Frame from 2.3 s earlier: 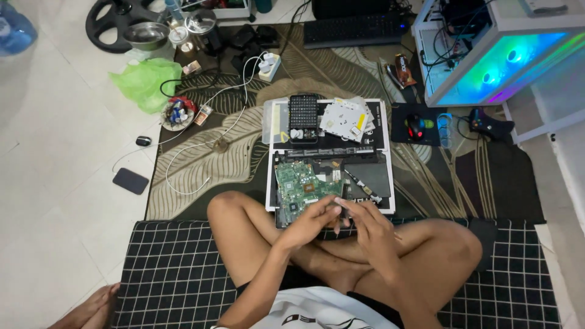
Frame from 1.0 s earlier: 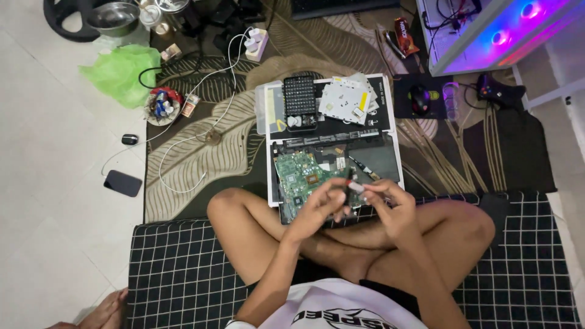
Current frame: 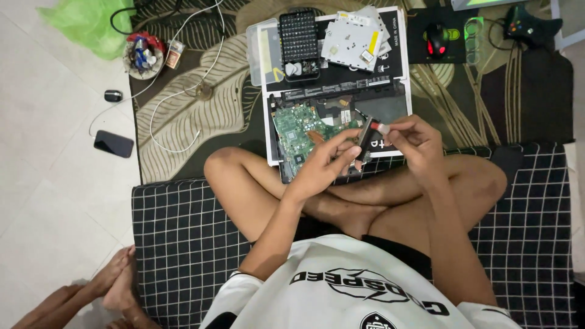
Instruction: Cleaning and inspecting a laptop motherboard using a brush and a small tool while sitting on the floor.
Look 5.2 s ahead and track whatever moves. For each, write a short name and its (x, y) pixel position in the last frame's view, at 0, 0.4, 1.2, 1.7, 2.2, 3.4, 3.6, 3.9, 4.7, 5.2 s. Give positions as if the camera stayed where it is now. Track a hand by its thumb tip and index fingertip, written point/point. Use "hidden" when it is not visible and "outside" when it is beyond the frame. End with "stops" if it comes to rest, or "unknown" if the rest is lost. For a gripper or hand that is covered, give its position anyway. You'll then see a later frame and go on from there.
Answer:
laptop heatsink with copper heat pipe: (362, 146) (363, 151) (347, 145) (331, 138) (357, 159) (343, 138) (347, 129) (352, 120) (361, 142) (350, 129)
toothbrush with red and white bristles: (395, 133) (391, 137) (392, 136) (389, 139) (404, 123) (366, 139) (369, 134) (355, 144) (431, 106) (439, 92)
left hand: (355, 151)/(362, 134) (354, 158)/(361, 140) (341, 147)/(347, 132) (294, 109)/(313, 102) (339, 149)/(332, 165) (314, 136)/(325, 137) (320, 128)/(332, 126) (325, 123)/(336, 111) (326, 134)/(345, 132) (315, 139)/(337, 144)
right hand: (393, 132)/(391, 130) (389, 134)/(386, 132) (387, 136)/(388, 132) (380, 145)/(382, 131) (401, 132)/(418, 113) (377, 148)/(369, 155) (378, 144)/(370, 150) (358, 154)/(354, 150) (431, 116)/(420, 97) (406, 105)/(407, 106)

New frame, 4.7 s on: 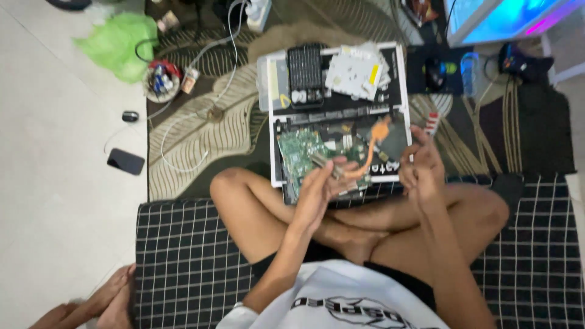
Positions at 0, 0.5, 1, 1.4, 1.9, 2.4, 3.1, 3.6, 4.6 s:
laptop heatsink with copper heat pipe: (360, 171) (349, 158) (321, 136) (324, 139) (324, 141) (322, 143) (326, 146) (341, 160) (331, 158)
toothbrush with red and white bristles: (425, 139) (431, 128) (378, 145) (373, 150) (374, 151) (361, 158) (376, 153) (350, 167) (359, 171)
left hand: (327, 163)/(345, 161) (317, 166)/(338, 172) (310, 154)/(327, 158) (311, 157)/(325, 164) (312, 158)/(326, 166) (311, 159)/(321, 168) (314, 161)/(325, 170) (334, 166)/(342, 176) (326, 160)/(337, 155)
right hand: (426, 149)/(415, 131) (401, 138)/(402, 139) (384, 158)/(376, 143) (380, 161)/(377, 161) (380, 162)/(377, 156) (363, 170)/(364, 169) (381, 166)/(379, 176) (363, 176)/(362, 174) (340, 181)/(341, 178)

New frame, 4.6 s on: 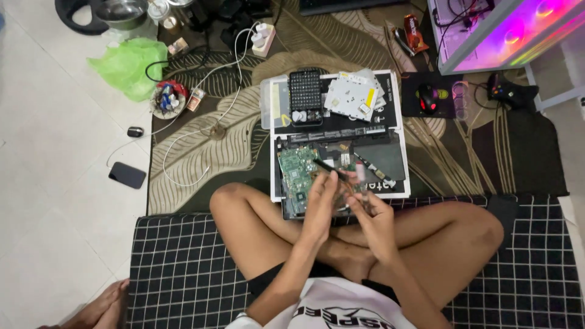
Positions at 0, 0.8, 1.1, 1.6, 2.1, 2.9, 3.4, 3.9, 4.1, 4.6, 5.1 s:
laptop heatsink with copper heat pipe: (338, 176) (352, 186) (352, 187) (350, 190) (358, 192) (360, 188) (350, 188) (355, 186) (347, 185) (356, 189) (357, 199)
toothbrush with red and white bristles: (364, 189) (380, 175) (378, 177) (387, 179) (388, 188) (381, 195) (389, 191) (377, 197) (392, 194) (383, 199) (389, 193)
left hand: (334, 176)/(343, 173) (352, 191)/(359, 182) (351, 191)/(361, 182) (345, 186)/(355, 188) (352, 190)/(358, 190) (353, 190)/(361, 190) (346, 180)/(352, 186) (354, 183)/(355, 184) (344, 177)/(346, 184) (354, 185)/(355, 190) (356, 195)/(357, 200)
right hand: (346, 198)/(347, 196) (387, 174)/(381, 167) (375, 176)/(375, 172) (382, 179)/(387, 182) (379, 188)/(386, 187) (368, 194)/(374, 195) (377, 191)/(383, 195) (360, 202)/(375, 200) (375, 194)/(391, 194) (370, 200)/(377, 202) (376, 194)/(383, 194)

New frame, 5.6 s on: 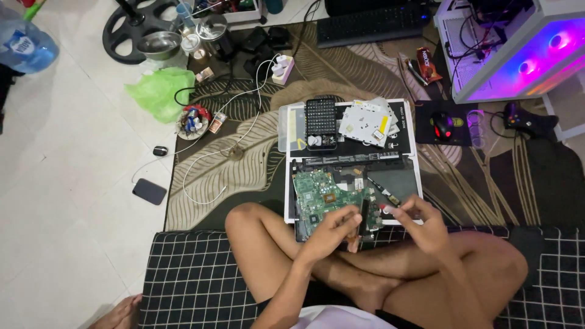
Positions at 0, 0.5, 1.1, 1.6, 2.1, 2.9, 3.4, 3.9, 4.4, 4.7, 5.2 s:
laptop heatsink with copper heat pipe: (364, 219) (373, 233) (370, 229) (373, 227) (365, 213) (369, 222) (361, 217) (356, 209) (341, 190) (352, 196) (353, 204)
toothbrush with red and white bristles: (402, 213) (394, 221) (396, 220) (401, 216) (412, 206) (404, 217) (386, 213) (386, 210) (384, 212) (385, 211) (391, 207)
left hand: (358, 214)/(362, 223) (372, 223)/(376, 228) (370, 224)/(374, 233) (370, 221)/(374, 228) (357, 209)/(366, 210) (364, 225)/(376, 216) (368, 223)/(373, 206) (363, 213)/(368, 200) (341, 199)/(345, 181) (352, 204)/(358, 188) (342, 200)/(351, 220)
right hand: (394, 212)/(401, 216) (380, 221)/(390, 226) (384, 220)/(392, 222) (392, 211)/(397, 220) (412, 204)/(408, 210) (387, 214)/(388, 212) (388, 224)/(384, 206) (388, 221)/(384, 201) (390, 232)/(382, 205) (389, 227)/(384, 200) (391, 220)/(388, 204)

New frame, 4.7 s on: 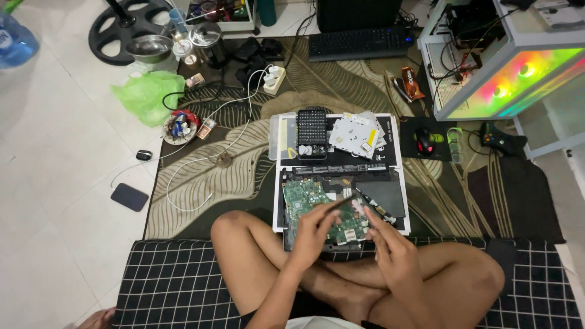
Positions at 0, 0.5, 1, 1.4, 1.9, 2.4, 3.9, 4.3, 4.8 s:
laptop heatsink with copper heat pipe: (336, 206) (338, 214) (337, 219) (340, 223) (343, 231) (345, 239) (341, 224) (344, 230) (337, 224)
toothbrush with red and white bristles: (368, 220) (373, 217) (374, 215) (357, 221) (357, 219) (358, 217) (370, 219) (366, 223) (365, 229)
left hand: (337, 214)/(342, 198) (327, 210)/(335, 229) (326, 209)/(348, 208) (329, 208)/(353, 207) (333, 213)/(341, 221) (341, 221)/(351, 234) (334, 212)/(343, 228) (339, 214)/(347, 230) (329, 207)/(339, 223)
right hand: (372, 236)/(367, 210) (374, 229)/(370, 214) (380, 226)/(377, 214) (364, 231)/(359, 217) (363, 228)/(359, 216) (366, 231)/(360, 213) (374, 229)/(369, 211) (369, 233)/(364, 216) (371, 240)/(363, 222)

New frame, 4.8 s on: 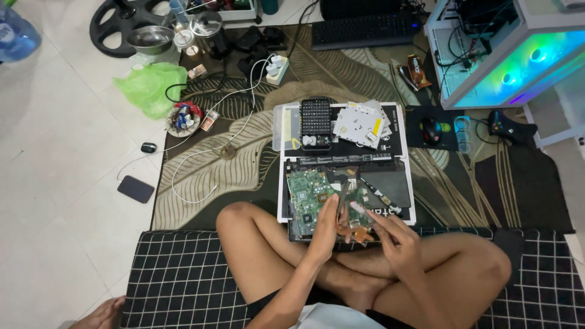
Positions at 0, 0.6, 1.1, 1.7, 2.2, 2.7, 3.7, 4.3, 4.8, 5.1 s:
laptop heatsink with copper heat pipe: (343, 215) (340, 211) (341, 213) (349, 233) (369, 234) (355, 233) (328, 212) (333, 216) stops
toothbrush with red and white bristles: (371, 219) (367, 231) (371, 227) (391, 221) (423, 218) (398, 215) (362, 224) (353, 227) (364, 218) (357, 225)
left hand: (335, 197)/(345, 213) (333, 195)/(345, 210) (333, 200)/(344, 217) (358, 227)/(351, 241) (335, 236)/(351, 213) (319, 201)/(347, 202) (294, 194)/(308, 203) (284, 194)/(301, 203) stops
right hand: (377, 231)/(369, 213) (374, 243)/(368, 231) (376, 238)/(369, 220) (379, 234)/(376, 212) (404, 231)/(402, 222) (383, 228)/(380, 221) (369, 244)/(366, 230) (361, 249)/(361, 233) (371, 237)/(371, 222) (365, 243)/(364, 232)

